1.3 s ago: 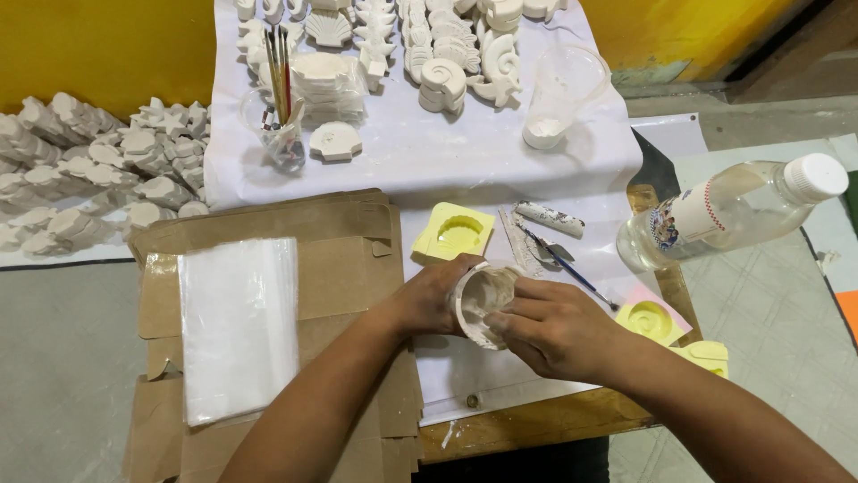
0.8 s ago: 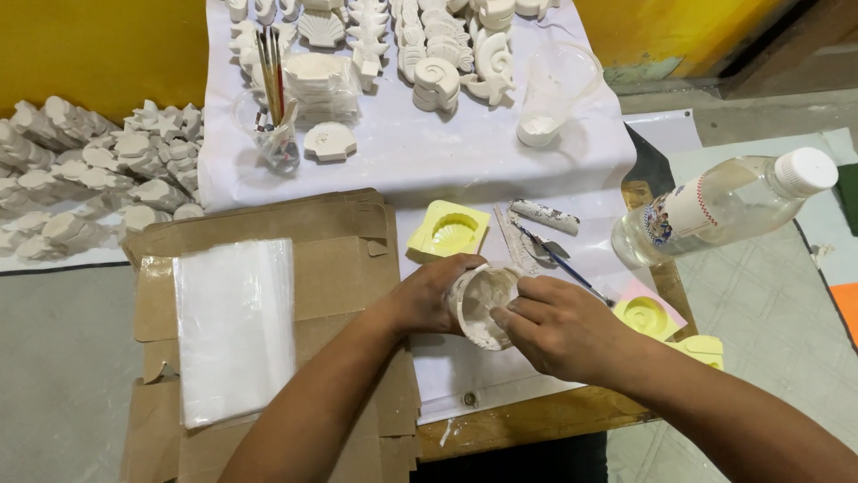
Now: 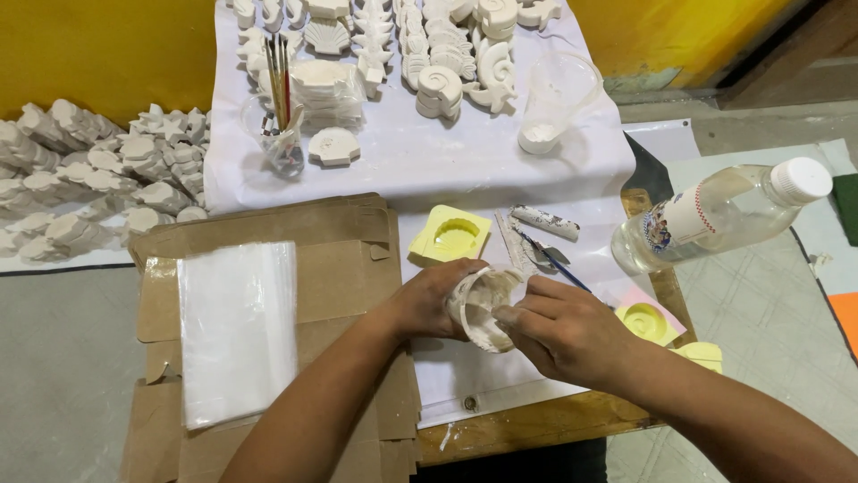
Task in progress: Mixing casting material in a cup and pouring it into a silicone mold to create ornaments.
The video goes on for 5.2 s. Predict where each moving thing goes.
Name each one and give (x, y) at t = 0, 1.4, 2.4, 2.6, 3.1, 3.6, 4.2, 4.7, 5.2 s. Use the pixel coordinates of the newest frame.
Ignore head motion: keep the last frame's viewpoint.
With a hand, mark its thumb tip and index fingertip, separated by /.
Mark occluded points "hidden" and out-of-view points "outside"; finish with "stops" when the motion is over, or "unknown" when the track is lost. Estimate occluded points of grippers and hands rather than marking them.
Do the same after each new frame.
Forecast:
plastic spoon: (489, 311) (493, 316) (502, 289) hidden hidden hidden (503, 318) hidden hidden
left hand: (484, 334)/(495, 269) (484, 329)/(492, 274) (471, 319)/(486, 263) (477, 316)/(486, 270) (482, 334)/(476, 274) (473, 325)/(484, 257) (478, 325)/(476, 277) (464, 321)/(486, 267) (469, 328)/(481, 274)
right hand: (507, 321)/(503, 322) (504, 315)/(517, 333) (518, 305)/(524, 306) (524, 316)/(532, 319) (516, 313)/(521, 315) (514, 304)/(522, 306) (515, 321)/(524, 334) (526, 320)/(537, 330) (521, 309)/(530, 314)

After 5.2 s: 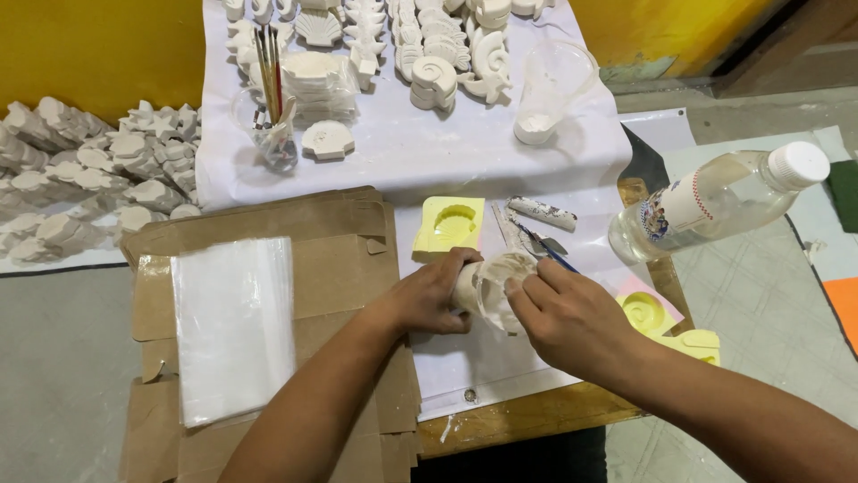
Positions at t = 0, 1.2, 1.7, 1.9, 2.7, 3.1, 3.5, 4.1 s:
left hand: (468, 320)/(479, 265) (478, 320)/(490, 266) (477, 318)/(492, 263) (477, 318)/(491, 264) (482, 328)/(491, 268) (474, 326)/(491, 262) (480, 324)/(495, 260) (480, 323)/(499, 270)
right hand: (520, 300)/(528, 304) (515, 316)/(527, 328) (521, 312)/(527, 315) (516, 316)/(528, 325) (519, 315)/(529, 327) (518, 300)/(523, 305) (516, 320)/(528, 333) (523, 318)/(530, 326)

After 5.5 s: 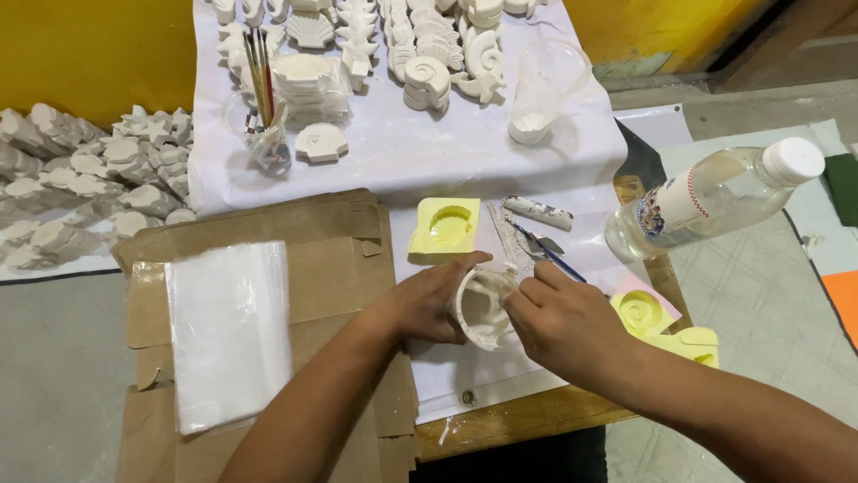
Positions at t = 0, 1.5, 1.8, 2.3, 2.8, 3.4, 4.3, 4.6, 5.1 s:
plastic spoon: (495, 303) hidden hidden hidden hidden hidden hidden (501, 311) (504, 318)
left hand: (476, 340)/(488, 261) (470, 330)/(493, 260) (466, 319)/(486, 252) (471, 326)/(495, 261) (474, 323)/(488, 255) (468, 323)/(491, 260) (477, 324)/(486, 257) (474, 336)/(487, 272) (480, 326)/(485, 267)
right hand: (516, 299)/(525, 311) (521, 308)/(519, 299) (525, 312)/(529, 313) (524, 300)/(521, 292) (519, 321)/(527, 327) (525, 318)/(531, 323) (518, 310)/(524, 315) (508, 316)/(510, 310) (511, 327)/(527, 333)

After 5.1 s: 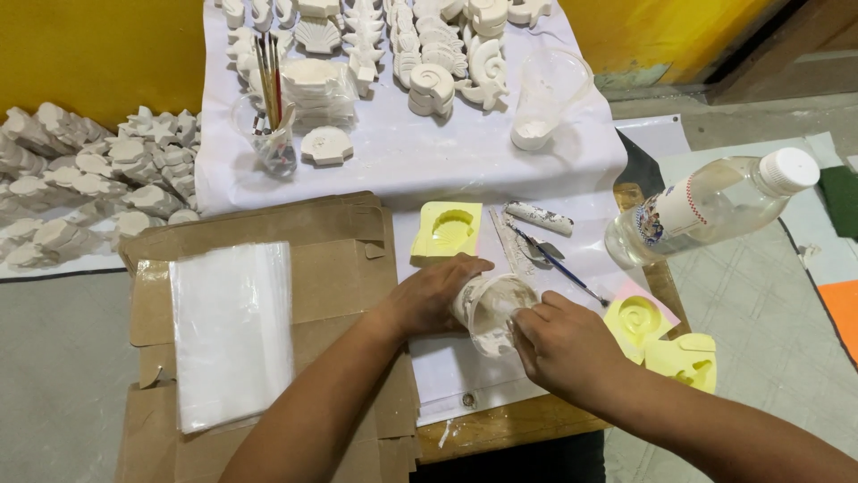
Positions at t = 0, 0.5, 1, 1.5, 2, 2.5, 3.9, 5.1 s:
plaster-coated plastic cup: (495, 307) (496, 303) (492, 310) (490, 306) (492, 300) (489, 304) (445, 247) (402, 207)
plastic spoon: (507, 319) (508, 310) (507, 296) hidden hidden hidden (482, 265) (508, 215)
left hand: (483, 327)/(488, 269) (474, 325)/(495, 270) (478, 335)/(494, 264) (482, 340)/(489, 267) (473, 325)/(486, 261) (474, 328)/(491, 263) (449, 257)/(423, 207) (417, 240)/(381, 180)
right hand: (513, 328)/(530, 334) (519, 318)/(529, 326) (518, 310)/(523, 308) (515, 327)/(533, 338) (518, 313)/(533, 322) (517, 304)/(520, 305) (518, 288)/(522, 286) (565, 208)/(564, 210)

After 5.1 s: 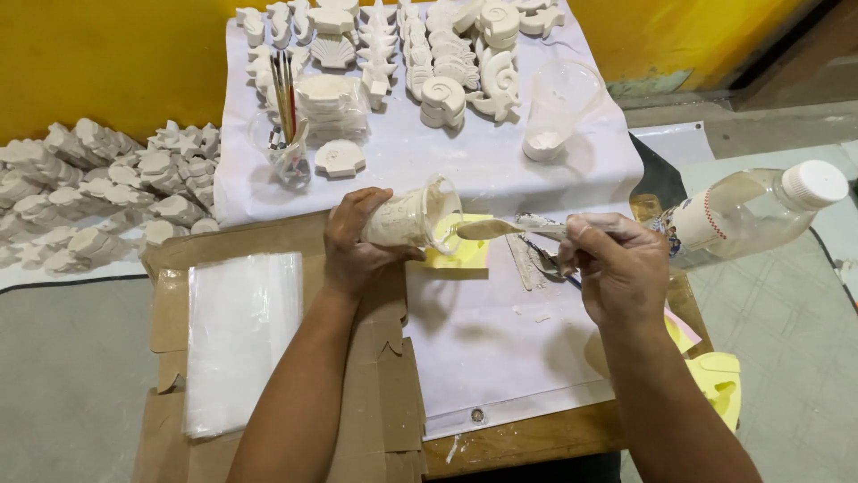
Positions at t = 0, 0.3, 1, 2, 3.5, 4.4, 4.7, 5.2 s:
plaster-coated plastic cup: (410, 220) (410, 219) (418, 224) (421, 224) (438, 227) (447, 224) stops
plastic spoon: (516, 228) (541, 202) (532, 212) (530, 212) (533, 213) (525, 216) stops
left hand: (425, 253)/(389, 193) (422, 249)/(390, 193) (432, 252)/(404, 198) (436, 253)/(410, 200) (444, 255)/(427, 201) (447, 253)/(428, 195) stops
right hand: (574, 222)/(573, 224) (590, 212)/(579, 215) (579, 218)/(570, 223) (577, 219)/(567, 223) (579, 219)/(570, 224) (575, 222)/(565, 224) stops

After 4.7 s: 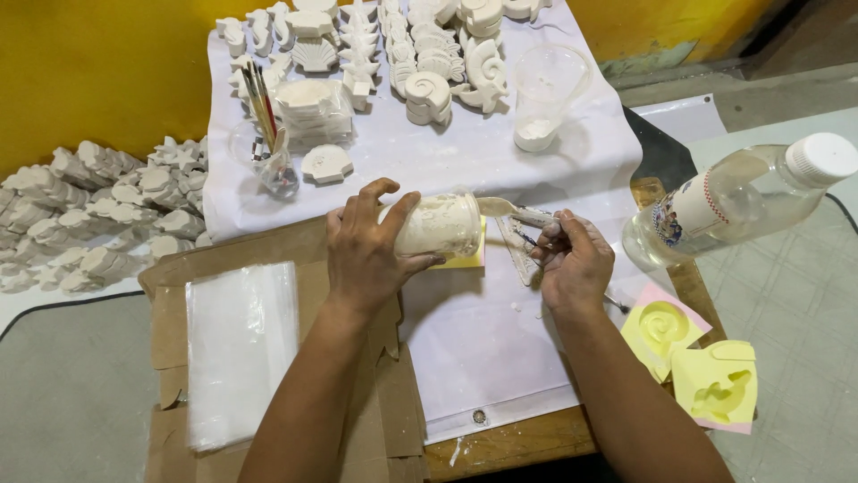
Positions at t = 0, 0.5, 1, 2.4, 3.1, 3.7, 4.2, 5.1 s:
left hand: (435, 258)/(413, 198) (436, 254)/(410, 191) (437, 252)/(402, 195) (442, 243)/(398, 183) (441, 241)/(400, 186) (437, 240)/(395, 184) (439, 240)/(397, 188) (438, 240)/(399, 193)

